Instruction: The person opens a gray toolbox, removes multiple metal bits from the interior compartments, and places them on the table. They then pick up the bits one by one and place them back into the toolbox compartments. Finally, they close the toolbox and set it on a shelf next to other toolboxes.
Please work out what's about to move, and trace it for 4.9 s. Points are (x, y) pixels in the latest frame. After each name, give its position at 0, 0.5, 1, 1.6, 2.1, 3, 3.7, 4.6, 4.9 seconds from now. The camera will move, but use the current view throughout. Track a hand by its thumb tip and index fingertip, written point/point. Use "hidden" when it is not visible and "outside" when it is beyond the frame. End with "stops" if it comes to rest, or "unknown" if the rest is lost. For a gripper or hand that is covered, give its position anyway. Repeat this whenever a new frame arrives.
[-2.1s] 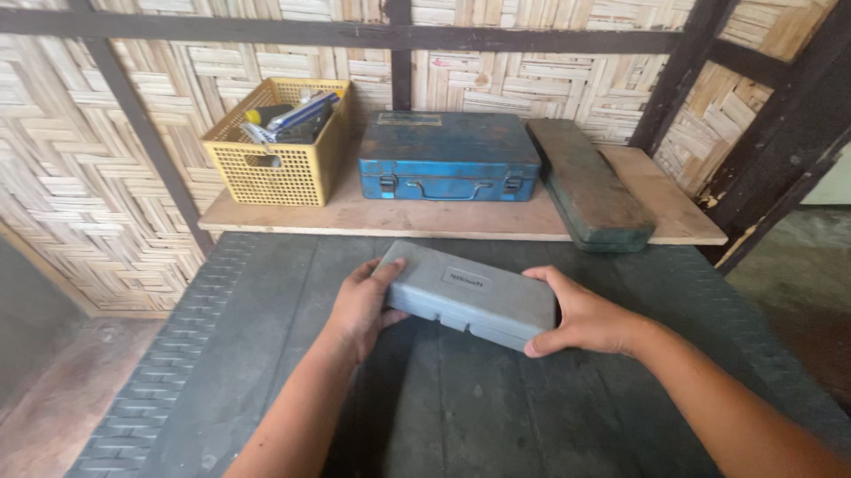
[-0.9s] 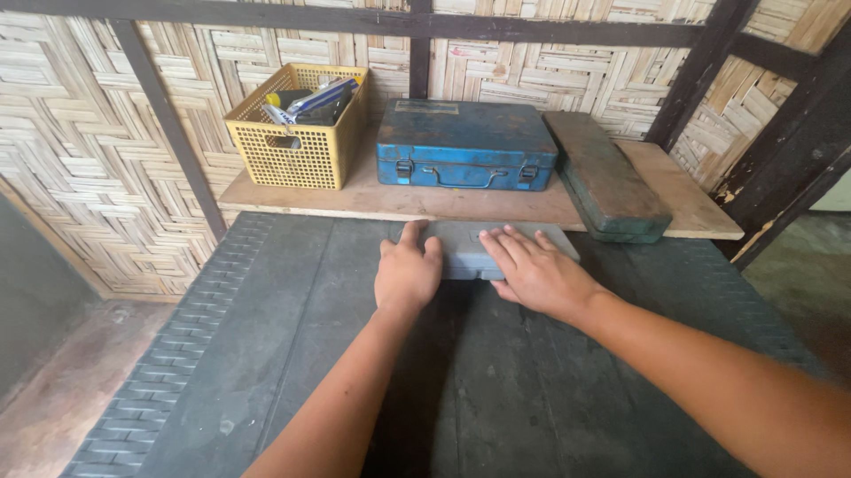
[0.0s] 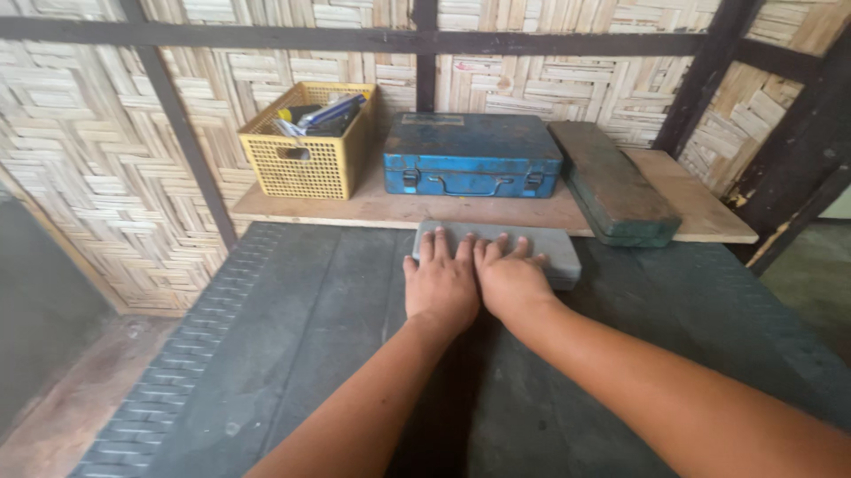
gray plastic toolbox: (497, 254) (474, 260) (472, 212) (479, 230) (480, 228) (487, 230) (484, 230) (469, 227) (474, 219)
left hand: (468, 266)/(466, 229) (452, 280)/(447, 244) (459, 233)/(450, 198) (458, 251)/(452, 216) (459, 252)/(454, 215) (456, 241)/(451, 213) (465, 240)/(397, 215) (431, 228)/(384, 212) (422, 238)/(401, 218)
right hand: (494, 269)/(487, 237) (473, 278)/(465, 249) (474, 234)/(469, 208) (482, 250)/(475, 221) (486, 253)/(478, 223) (479, 250)/(482, 219) (479, 243)/(480, 221) (475, 219)/(485, 197) (489, 197)/(493, 187)

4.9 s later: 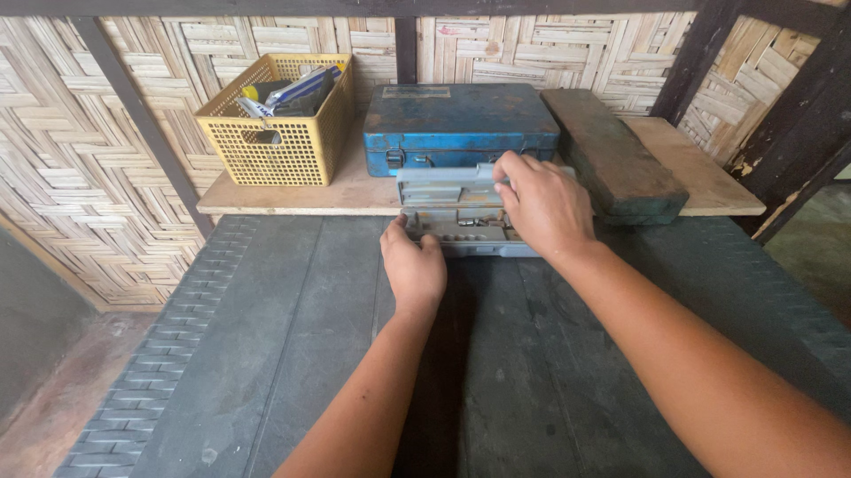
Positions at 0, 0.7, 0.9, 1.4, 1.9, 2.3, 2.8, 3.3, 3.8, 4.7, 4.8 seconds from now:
small dark bolt: hidden hidden hidden hidden hidden hidden hidden (475, 223) (462, 322) stops
left hand: (425, 236)/(400, 215) (418, 237)/(381, 216) (420, 238)/(384, 211) (405, 244)/(382, 212) (405, 249)/(388, 214) (424, 251)/(419, 213) (425, 251)/(413, 205) (419, 251)/(410, 204) (416, 249)/(407, 203) stops
right hand: (499, 190)/(503, 179) (509, 234)/(501, 173) (510, 235)/(502, 181) (519, 188)/(526, 179) (516, 181)/(520, 179) (506, 196)/(511, 195) (474, 242)/(470, 229) (474, 224)/(478, 221) (467, 313)/(467, 305) (465, 244)/(470, 229) (464, 241)/(473, 230)

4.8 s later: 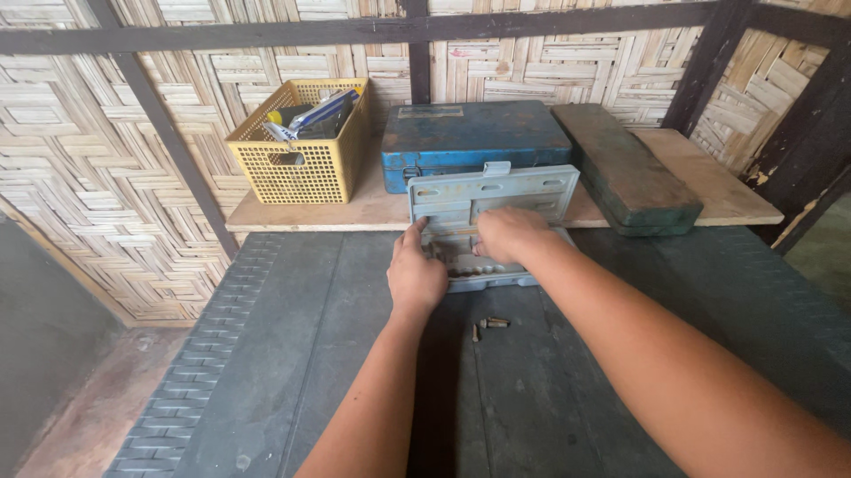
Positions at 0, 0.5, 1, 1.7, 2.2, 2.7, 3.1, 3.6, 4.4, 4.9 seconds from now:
small chrome socket: hidden (481, 235) (470, 304) (457, 297) stops
wide metal socket: hidden hidden hidden (519, 239) (517, 233) (508, 309) (497, 304) stops
large chrome socket: hidden hidden hidden hidden hidden hidden hidden hidden (528, 243) (531, 302)
left hand: (427, 264)/(422, 219) (427, 263)/(421, 220) (423, 261)/(419, 218) (420, 263)/(420, 224) (429, 274)/(424, 239) (429, 292)/(433, 254) (422, 286)/(433, 267) (425, 266)/(408, 211) (426, 264)/(407, 181) (424, 269)/(406, 177)
right hand: (478, 254)/(486, 243) (489, 242)/(495, 240) (481, 303)/(480, 291) (518, 248)/(511, 236) (510, 236)/(512, 228) (501, 320)/(501, 306) (508, 245)/(478, 245) (507, 243)/(497, 238) (514, 246)/(515, 237) (519, 302)/(517, 293)

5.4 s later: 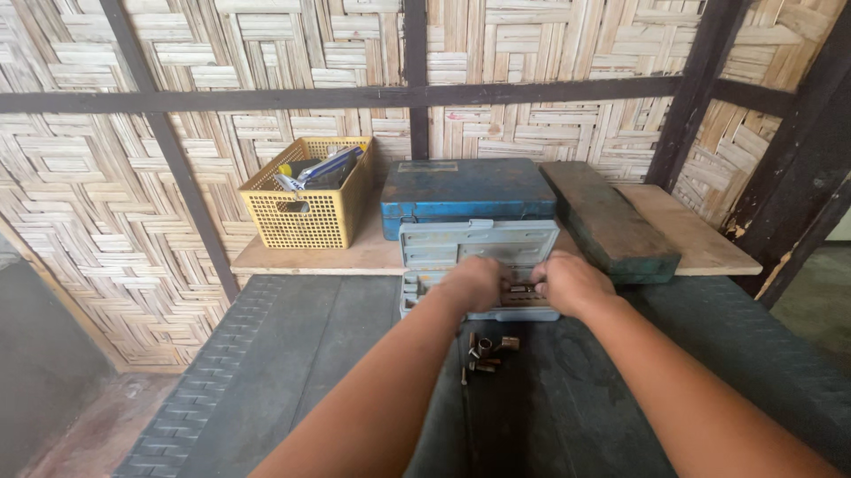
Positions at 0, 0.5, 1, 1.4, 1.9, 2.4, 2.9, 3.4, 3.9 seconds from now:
left hand: (503, 287)/(505, 284) (509, 290)/(507, 273) (499, 289)/(508, 282) (484, 305)/(487, 297) (464, 357)/(465, 340) (458, 294)/(459, 289) (500, 290)/(492, 280) (496, 290)/(490, 285) (500, 290)/(499, 289)
right hand: (539, 285)/(534, 279) (536, 291)/(535, 277) (527, 285)/(535, 269) (534, 288)/(542, 287) (547, 292)/(544, 287) (507, 344)/(511, 341) (512, 325)/(511, 315) (522, 294)/(513, 284) (523, 294)/(518, 290)

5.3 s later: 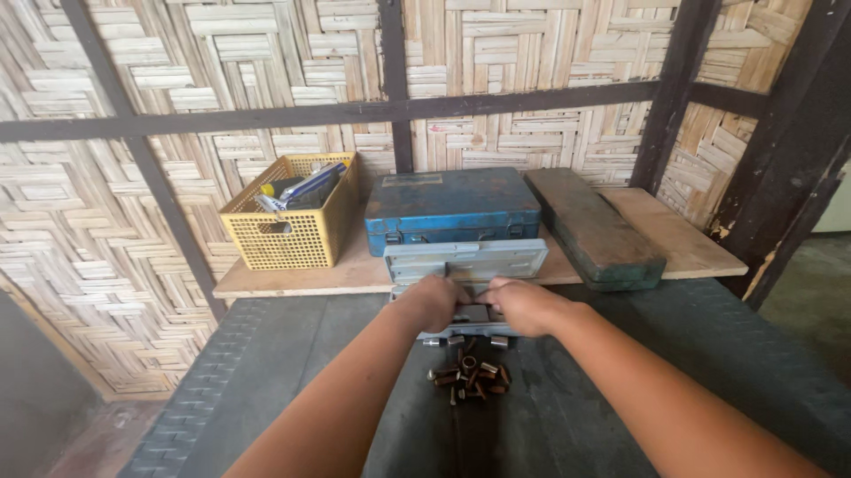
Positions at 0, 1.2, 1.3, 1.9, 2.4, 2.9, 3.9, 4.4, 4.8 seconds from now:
left hand: (444, 305)/(465, 299) (436, 350)/(442, 348) (441, 358)/(447, 354) (418, 339)/(434, 326) (416, 344)/(433, 332) (419, 346)/(434, 334) (384, 333)/(392, 315) (375, 312)/(372, 300) (382, 320)/(384, 307)
right hand: (496, 306)/(477, 300) (482, 370)/(478, 362) (481, 374)/(479, 365) (503, 272)/(502, 269) (496, 281)/(499, 280) (491, 285)/(498, 281) (496, 356)/(503, 353) (448, 332)/(443, 321) (459, 311)/(456, 296)

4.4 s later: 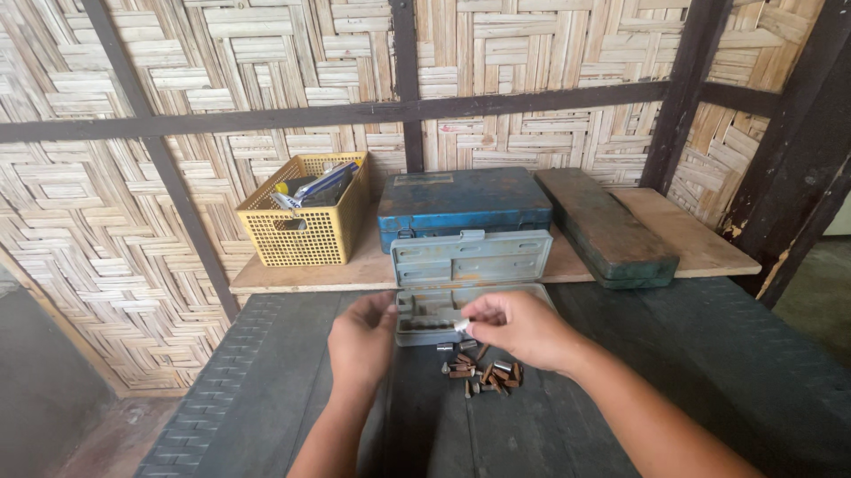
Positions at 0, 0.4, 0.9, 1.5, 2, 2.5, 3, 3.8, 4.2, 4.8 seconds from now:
gray plastic toolbox: (473, 287) (473, 287) (473, 287) (473, 287) (473, 287) (473, 287) (473, 287) (488, 264) (503, 282) (496, 287)
left hand: (395, 311)/(392, 300) (403, 319)/(404, 307) (427, 343)/(422, 324) (426, 336)/(427, 324) (459, 398)/(460, 353) (479, 402)/(473, 352) (459, 377)/(448, 327) (422, 276)/(401, 271) (402, 260)/(424, 278) (405, 272)/(418, 282)
right hand: (468, 331)/(462, 320) (478, 311)/(474, 295) (478, 320)/(474, 304) (483, 312)/(481, 297) (522, 383)/(524, 363) (511, 381)/(494, 357) (510, 369)/(503, 332) (561, 223)/(553, 234) (581, 234)/(566, 251) (576, 249)/(560, 264)

